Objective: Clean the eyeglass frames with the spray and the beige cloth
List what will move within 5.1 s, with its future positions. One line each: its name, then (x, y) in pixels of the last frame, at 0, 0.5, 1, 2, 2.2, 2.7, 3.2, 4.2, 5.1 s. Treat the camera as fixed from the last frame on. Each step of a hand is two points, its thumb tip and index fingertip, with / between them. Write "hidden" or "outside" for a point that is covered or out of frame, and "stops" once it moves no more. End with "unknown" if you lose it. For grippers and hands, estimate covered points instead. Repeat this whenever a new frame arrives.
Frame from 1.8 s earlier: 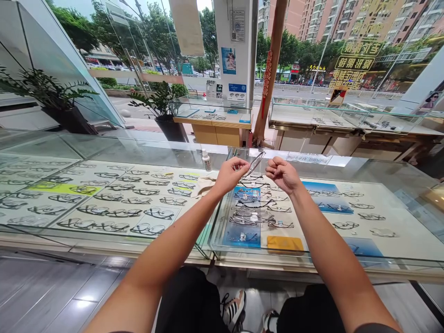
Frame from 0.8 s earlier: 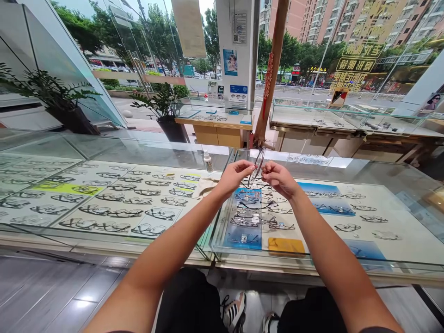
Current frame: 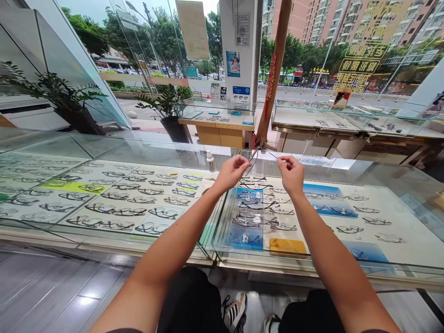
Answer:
thin metal-framed eyeglasses: (255, 158) (256, 166) (248, 164) (260, 164) (259, 163) (250, 169) (251, 172) (262, 163) (267, 164)
small spray bottle: (211, 162) (211, 162) (211, 162) (211, 162) (211, 162) (211, 162) (211, 162) hidden (220, 159)
left hand: (252, 164)/(248, 166) (257, 168)/(254, 170) (244, 155)/(241, 159) (256, 166)/(255, 166) (257, 168)/(256, 170) (246, 180)/(244, 180) (244, 181)/(244, 181) (223, 148)/(221, 152) (206, 136)/(221, 162)
right hand: (277, 159)/(276, 161) (261, 172)/(255, 167) (266, 169)/(267, 174) (257, 172)/(253, 170) (255, 175)/(251, 174) (243, 191)/(239, 187) (246, 188)/(240, 186) (259, 172)/(253, 174) (266, 165)/(258, 170)

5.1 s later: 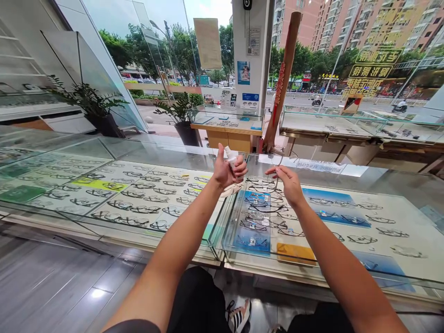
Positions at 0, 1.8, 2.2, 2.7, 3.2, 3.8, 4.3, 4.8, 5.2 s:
thin metal-framed eyeglasses: (277, 167) (275, 167) (276, 168) (278, 167) (276, 169) (275, 169) (275, 165) (271, 163) (267, 170)
small spray bottle: (232, 162) hidden (220, 163) stops
beige cloth: (231, 190) (231, 190) (231, 190) (231, 190) (234, 187) (228, 178) (248, 173) (260, 167) (261, 163)
right hand: (275, 168)/(267, 173) (275, 169)/(268, 174) (275, 169)/(268, 174) (275, 168)/(268, 174) (274, 169)/(267, 175) (273, 170)/(266, 176) (271, 171)/(262, 177) (267, 173)/(258, 181) (264, 176)/(257, 185)

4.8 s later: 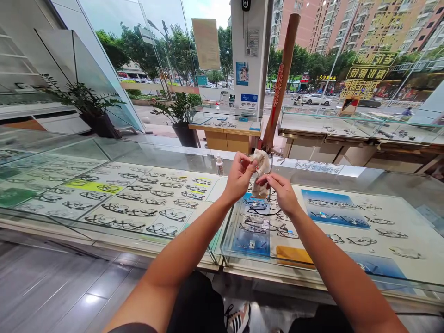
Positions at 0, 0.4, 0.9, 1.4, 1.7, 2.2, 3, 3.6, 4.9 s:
thin metal-framed eyeglasses: (271, 166) (267, 172) (266, 174) (266, 175) (269, 172) (265, 175) (262, 174) (276, 170) (275, 168)
beige cloth: (261, 172) (261, 168) (266, 169) (266, 170) (268, 169) (261, 170) (259, 169) (270, 185) (266, 182)
left hand: (259, 162)/(250, 165) (258, 165)/(250, 158) (264, 166)/(260, 176) (266, 173)/(260, 185) (262, 169)/(260, 179) (264, 171)/(259, 173) (258, 164)/(258, 166) (272, 178)/(270, 183) (267, 169)/(267, 178)
right hand: (267, 176)/(258, 184) (264, 179)/(256, 188) (264, 182)/(256, 191) (264, 182)/(258, 194) (266, 180)/(258, 190) (261, 184)/(254, 196) (262, 182)/(257, 191) (278, 168)/(269, 172) (280, 167)/(275, 168)

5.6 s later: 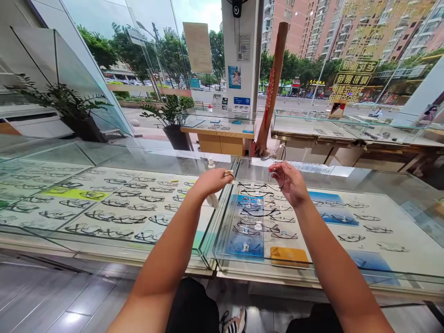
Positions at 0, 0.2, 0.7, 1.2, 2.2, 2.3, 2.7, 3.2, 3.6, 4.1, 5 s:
thin metal-framed eyeglasses: (277, 160) (275, 160) (260, 171) (258, 178) (282, 123) (281, 123) (278, 125) (281, 124) stops
beige cloth: (214, 195) (212, 200) (228, 166) stops
left hand: (232, 175)/(229, 181) (230, 189)/(224, 186) (264, 193)/(255, 156) (264, 190)/(258, 165) (274, 133)/(252, 110) (274, 134)/(252, 111) (271, 133)/(252, 112) (265, 133)/(255, 115) (263, 130)/(255, 112) stops
right hand: (282, 164)/(277, 168) (281, 165)/(278, 171) (274, 175)/(274, 184) (272, 180)/(272, 187) (284, 140)/(300, 112) (285, 138)/(300, 114) (288, 136)/(304, 119) (293, 134)/(306, 116) (296, 132)/(309, 116) stops

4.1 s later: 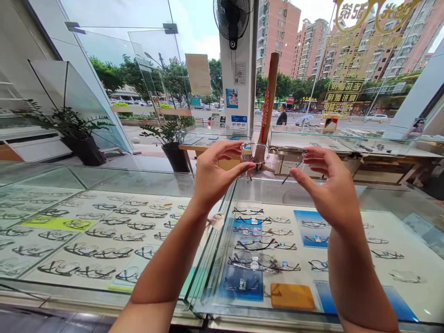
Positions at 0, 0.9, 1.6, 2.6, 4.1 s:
left hand: (255, 166)/(245, 144) (255, 166)/(245, 145) (253, 165)/(244, 147) (254, 167)/(239, 149) (252, 160)/(239, 135)
right hand: (291, 169)/(302, 151) (293, 169)/(302, 150) (292, 169)/(299, 150) (291, 169)/(294, 150) (307, 158)/(305, 141)

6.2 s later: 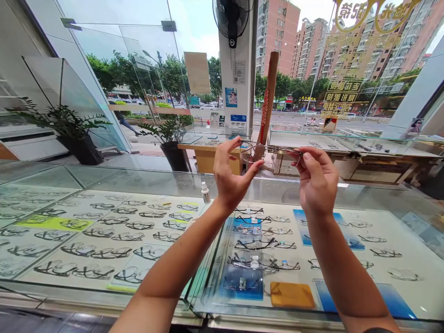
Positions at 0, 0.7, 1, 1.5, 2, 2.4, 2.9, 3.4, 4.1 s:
thin metal-framed eyeglasses: (269, 154) (266, 161) (266, 166) (266, 167) (270, 165) (267, 157) (258, 167) (257, 197) (258, 206)
left hand: (262, 162)/(241, 139) (267, 168)/(257, 144) (270, 173)/(261, 151) (271, 178)/(261, 149) (266, 168)/(254, 156) (271, 167)/(270, 172) (256, 170)/(254, 173) (251, 196)/(251, 197) (263, 197)/(259, 198)
right hand: (304, 154)/(298, 151) (286, 163)/(283, 160) (283, 166)/(281, 170) (276, 170)/(275, 174) (277, 166)/(275, 167) (273, 167)/(267, 168) (274, 169)/(268, 171) (276, 169)/(272, 175) (270, 175)/(268, 184)

